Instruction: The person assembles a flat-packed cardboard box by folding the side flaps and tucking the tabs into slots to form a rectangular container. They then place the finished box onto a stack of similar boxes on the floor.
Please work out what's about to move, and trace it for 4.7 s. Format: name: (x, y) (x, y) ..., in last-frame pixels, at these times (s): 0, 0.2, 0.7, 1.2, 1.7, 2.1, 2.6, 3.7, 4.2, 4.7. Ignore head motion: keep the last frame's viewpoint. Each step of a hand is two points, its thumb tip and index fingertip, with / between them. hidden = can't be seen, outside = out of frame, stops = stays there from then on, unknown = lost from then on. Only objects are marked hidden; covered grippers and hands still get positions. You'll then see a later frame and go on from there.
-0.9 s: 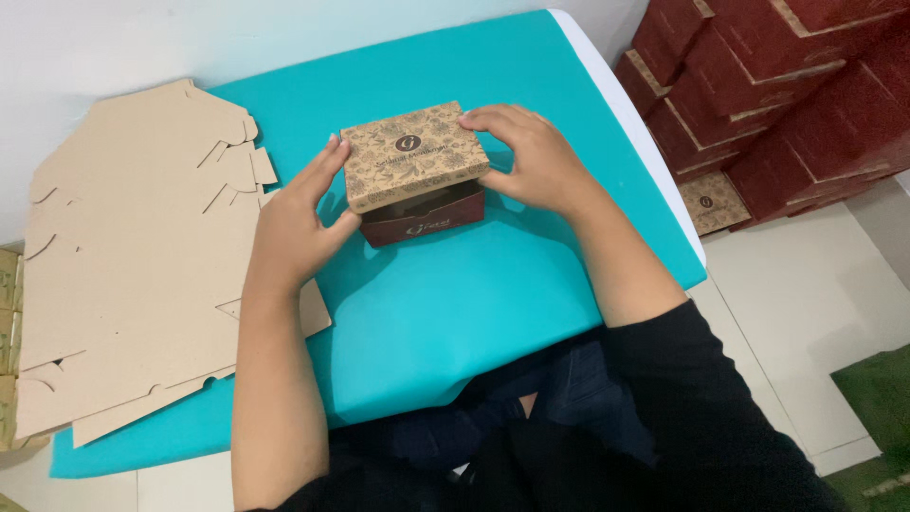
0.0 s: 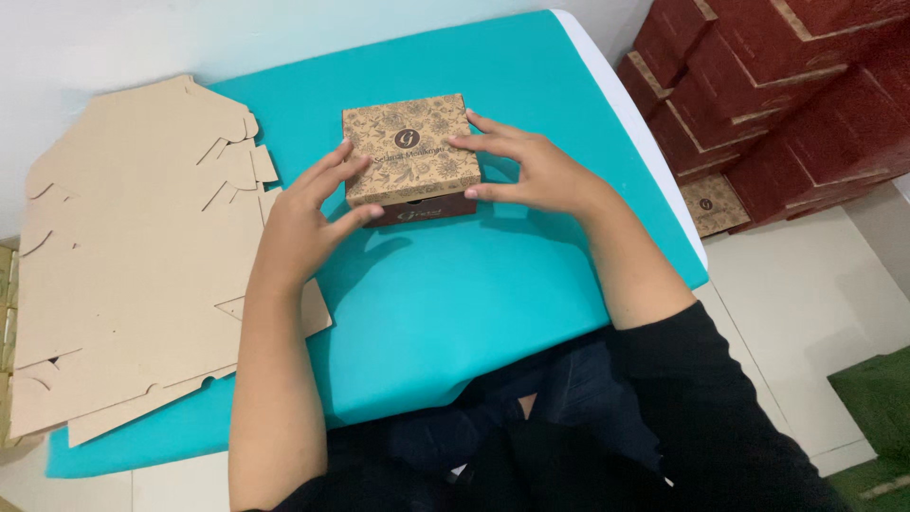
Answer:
maroon cardboard box with patterned tan lid: (411, 156) (411, 159) (411, 160) (412, 163) (412, 156) (422, 126) (602, 104) (715, 204) (768, 208) (768, 208)
left hand: (382, 210)/(372, 159) (374, 201)/(369, 160) (368, 197)/(372, 163) (365, 197)/(368, 170) (366, 176)/(351, 150) (402, 188)/(336, 133) (427, 219)/(420, 168) (408, 232)/(415, 201) (440, 247)/(443, 212) (341, 355)/(300, 274)
right hand: (471, 194)/(449, 139) (469, 184)/(449, 140) (466, 183)/(451, 146) (467, 186)/(452, 150) (466, 183)/(478, 127) (457, 141)/(490, 88) (615, 158)/(604, 135) (735, 217)/(726, 236) (690, 148)/(715, 119) (464, 177)/(451, 134)

